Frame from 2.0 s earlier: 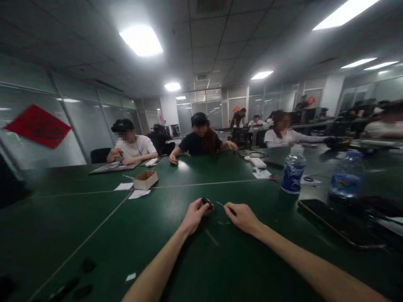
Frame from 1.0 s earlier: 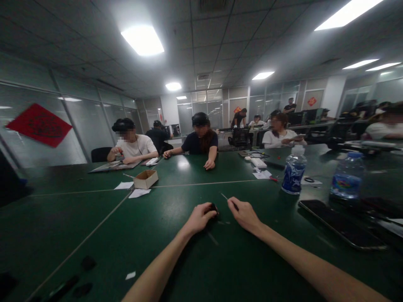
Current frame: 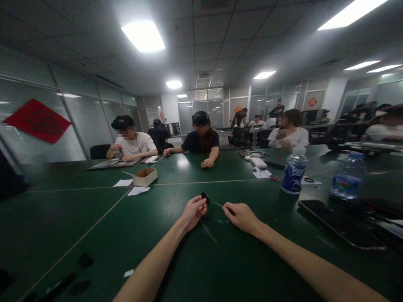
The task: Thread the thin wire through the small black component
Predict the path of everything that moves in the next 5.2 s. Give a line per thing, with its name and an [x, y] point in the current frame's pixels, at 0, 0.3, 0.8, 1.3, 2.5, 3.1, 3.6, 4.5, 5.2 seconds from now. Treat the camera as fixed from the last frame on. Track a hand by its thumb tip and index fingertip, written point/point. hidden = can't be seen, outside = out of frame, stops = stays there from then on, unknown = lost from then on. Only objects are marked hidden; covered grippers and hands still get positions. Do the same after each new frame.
left hand: [207, 200]/[207, 199] [206, 197]/[208, 198] [208, 199]/[209, 196] [209, 200]/[209, 196] [209, 200]/[209, 196] [211, 202]/[212, 199] [211, 201]/[210, 201] [211, 202]/[211, 198] [213, 204]/[214, 204]

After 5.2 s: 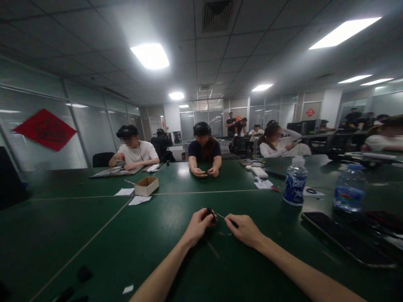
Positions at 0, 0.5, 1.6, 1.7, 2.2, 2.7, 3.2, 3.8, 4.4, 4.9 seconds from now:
left hand: [216, 215]/[217, 215] [213, 213]/[213, 210] [210, 211]/[211, 210] [211, 211]/[211, 209] [211, 211]/[211, 208] [214, 213]/[214, 210] [216, 215]/[217, 215] [212, 212]/[212, 211] [216, 215]/[216, 216] [209, 209]/[208, 205]

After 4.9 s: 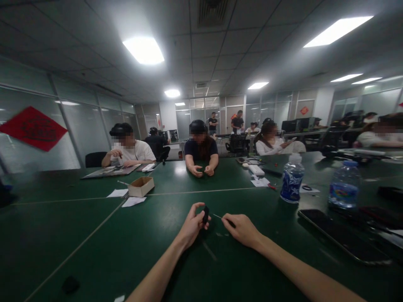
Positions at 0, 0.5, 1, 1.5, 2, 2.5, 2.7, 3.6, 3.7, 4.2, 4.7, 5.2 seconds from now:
left hand: [206, 209]/[205, 205] [209, 214]/[210, 213] [207, 210]/[209, 209] [208, 212]/[208, 209] [209, 213]/[210, 210] [211, 214]/[210, 213] [210, 213]/[211, 213] [208, 212]/[209, 212] [208, 211]/[209, 212] [208, 212]/[207, 207] stops

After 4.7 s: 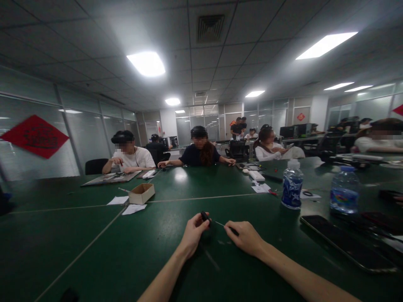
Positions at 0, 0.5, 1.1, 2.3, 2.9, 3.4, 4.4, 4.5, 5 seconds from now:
left hand: [210, 220]/[209, 213] [210, 220]/[209, 211] [214, 223]/[214, 215] [210, 216]/[210, 213] [214, 221]/[214, 217] [214, 224]/[215, 221] [212, 222]/[212, 220] [212, 222]/[212, 220] [216, 226]/[216, 224]

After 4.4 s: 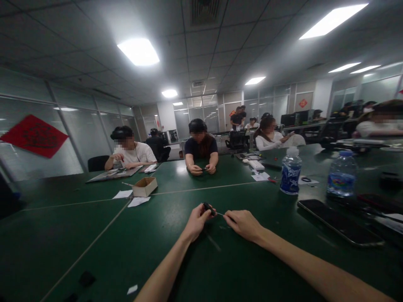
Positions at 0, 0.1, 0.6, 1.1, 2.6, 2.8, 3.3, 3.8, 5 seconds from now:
left hand: [213, 210]/[213, 208] [213, 210]/[212, 208] [216, 213]/[216, 211] [212, 209]/[210, 203] [210, 210]/[207, 204] [209, 211]/[206, 204] [206, 205]/[204, 203] [205, 208]/[208, 205] [208, 205]/[208, 205]

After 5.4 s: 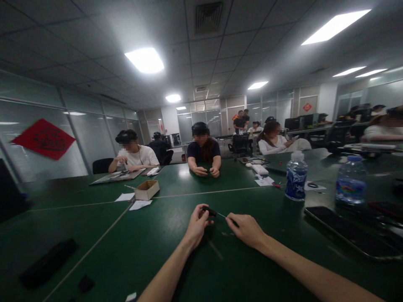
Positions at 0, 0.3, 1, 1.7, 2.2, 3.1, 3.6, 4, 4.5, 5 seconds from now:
left hand: [209, 209]/[208, 206] [210, 211]/[209, 203] [215, 215]/[215, 212] [214, 215]/[215, 214] [212, 211]/[213, 211] [211, 211]/[212, 207] [212, 211]/[212, 207] stops

